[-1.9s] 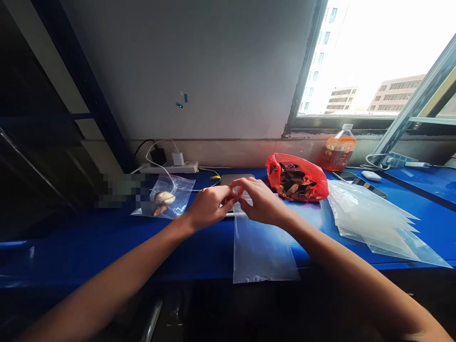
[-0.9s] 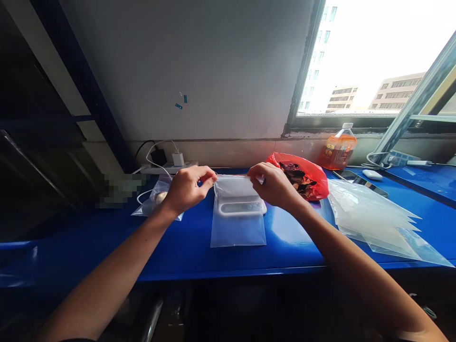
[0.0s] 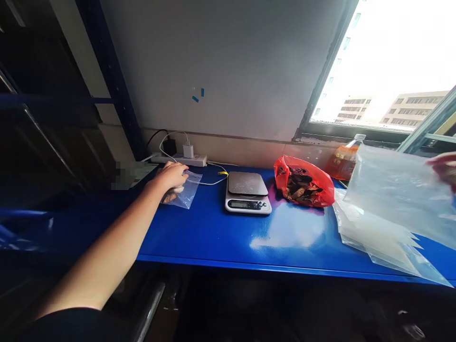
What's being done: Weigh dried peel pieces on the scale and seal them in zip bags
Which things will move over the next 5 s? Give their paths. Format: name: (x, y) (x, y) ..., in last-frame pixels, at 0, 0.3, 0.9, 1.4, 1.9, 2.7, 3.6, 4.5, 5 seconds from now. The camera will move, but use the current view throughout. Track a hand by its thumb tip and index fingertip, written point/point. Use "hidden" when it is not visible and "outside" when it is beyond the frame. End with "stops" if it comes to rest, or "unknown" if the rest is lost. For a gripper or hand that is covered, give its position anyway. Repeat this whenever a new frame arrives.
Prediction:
empty clear zip bag: (337, 212) (362, 213) hidden hidden hidden hidden hidden hidden hidden
clear zip bag: (182, 190) (182, 190) (190, 184) (213, 188) (238, 218) (232, 219) (235, 224) (230, 226) (226, 226)
small bunch of dried peel pieces: (171, 196) (171, 196) (179, 189) (199, 190) (238, 211) (231, 212) (232, 218) (226, 219) (225, 218)
left hand: (188, 175)/(190, 171) (188, 178)/(191, 173) (188, 179)/(187, 176) (199, 167)/(200, 167) (239, 192)/(238, 193) (240, 194)/(242, 191) (247, 197)/(247, 196) (246, 201)/(244, 207) (239, 198)/(239, 198)

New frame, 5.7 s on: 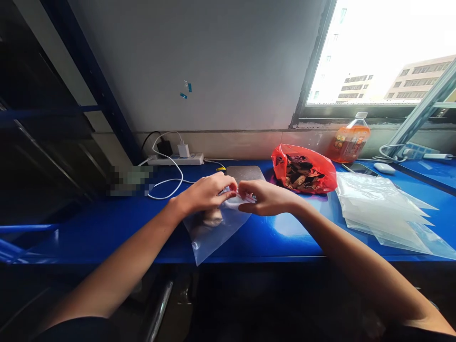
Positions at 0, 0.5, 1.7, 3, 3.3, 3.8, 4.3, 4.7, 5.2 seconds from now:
clear zip bag: (214, 224) (229, 184) (321, 143) (312, 133) (311, 135) (316, 127) (243, 149) (232, 207) (245, 227)
small bunch of dried peel pieces: (212, 218) (225, 202) hidden hidden hidden hidden hidden hidden hidden
left hand: (235, 195)/(235, 193) (211, 159)/(207, 164) (228, 172)/(219, 150) (230, 185)/(233, 163) (231, 188)/(235, 168) (232, 191)/(239, 172) (220, 157)/(220, 156) (221, 174)/(211, 177) (241, 188)/(234, 192)
right hand: (241, 209)/(244, 202) (251, 168)/(252, 159) (327, 152)/(338, 146) (311, 123)/(318, 125) (310, 119)/(314, 127) (326, 104)/(332, 100) (271, 135)/(268, 141) (280, 149)/(283, 151) (253, 184)/(247, 177)

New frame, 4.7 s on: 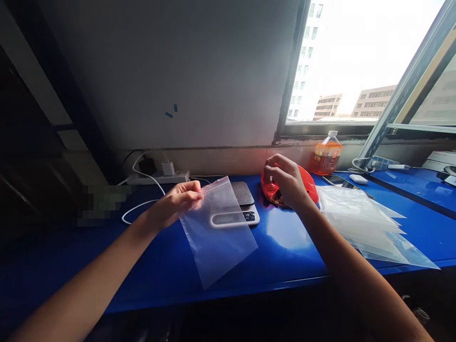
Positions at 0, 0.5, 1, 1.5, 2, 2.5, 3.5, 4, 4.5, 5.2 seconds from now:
clear zip bag: (217, 231) (231, 253) (224, 231) (236, 267) (233, 260) (209, 219) (234, 220) (239, 218) (241, 218) (244, 240)
left hand: (205, 196)/(195, 199) (226, 210)/(220, 214) (209, 190)/(208, 195) (228, 209)/(226, 214) (228, 204)/(224, 208) (197, 178)/(196, 179) (213, 191)/(210, 193) (214, 193)/(210, 195) (216, 194)/(211, 197) (231, 210)/(228, 214)
right hand: (263, 169)/(266, 170) (239, 204)/(233, 197) (243, 193)/(239, 186) (228, 211)/(220, 198) (228, 206)/(222, 197) (240, 189)/(233, 181) (250, 184)/(243, 186) (253, 182)/(244, 183) (254, 182)/(246, 183) (232, 195)/(227, 198)

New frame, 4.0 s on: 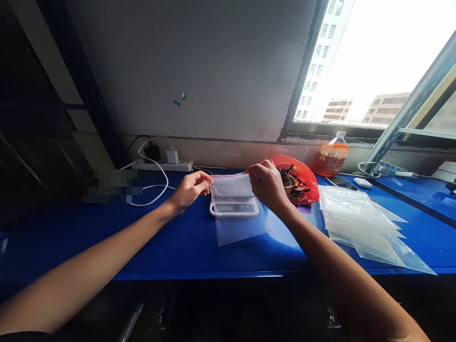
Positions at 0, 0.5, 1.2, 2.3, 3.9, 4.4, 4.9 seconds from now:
clear zip bag: (238, 208) (240, 209) (241, 230) (233, 240) (234, 234) (233, 236) (230, 237)
left hand: (215, 181)/(212, 184) (217, 183)/(213, 186) (231, 199)/(227, 203) (226, 198)/(222, 209) (223, 194)/(230, 194) (224, 194)/(231, 195) (226, 198)/(233, 202)
right hand: (254, 175)/(246, 175) (256, 174)/(248, 175) (233, 186)/(228, 188) (226, 195)/(221, 196) unknown

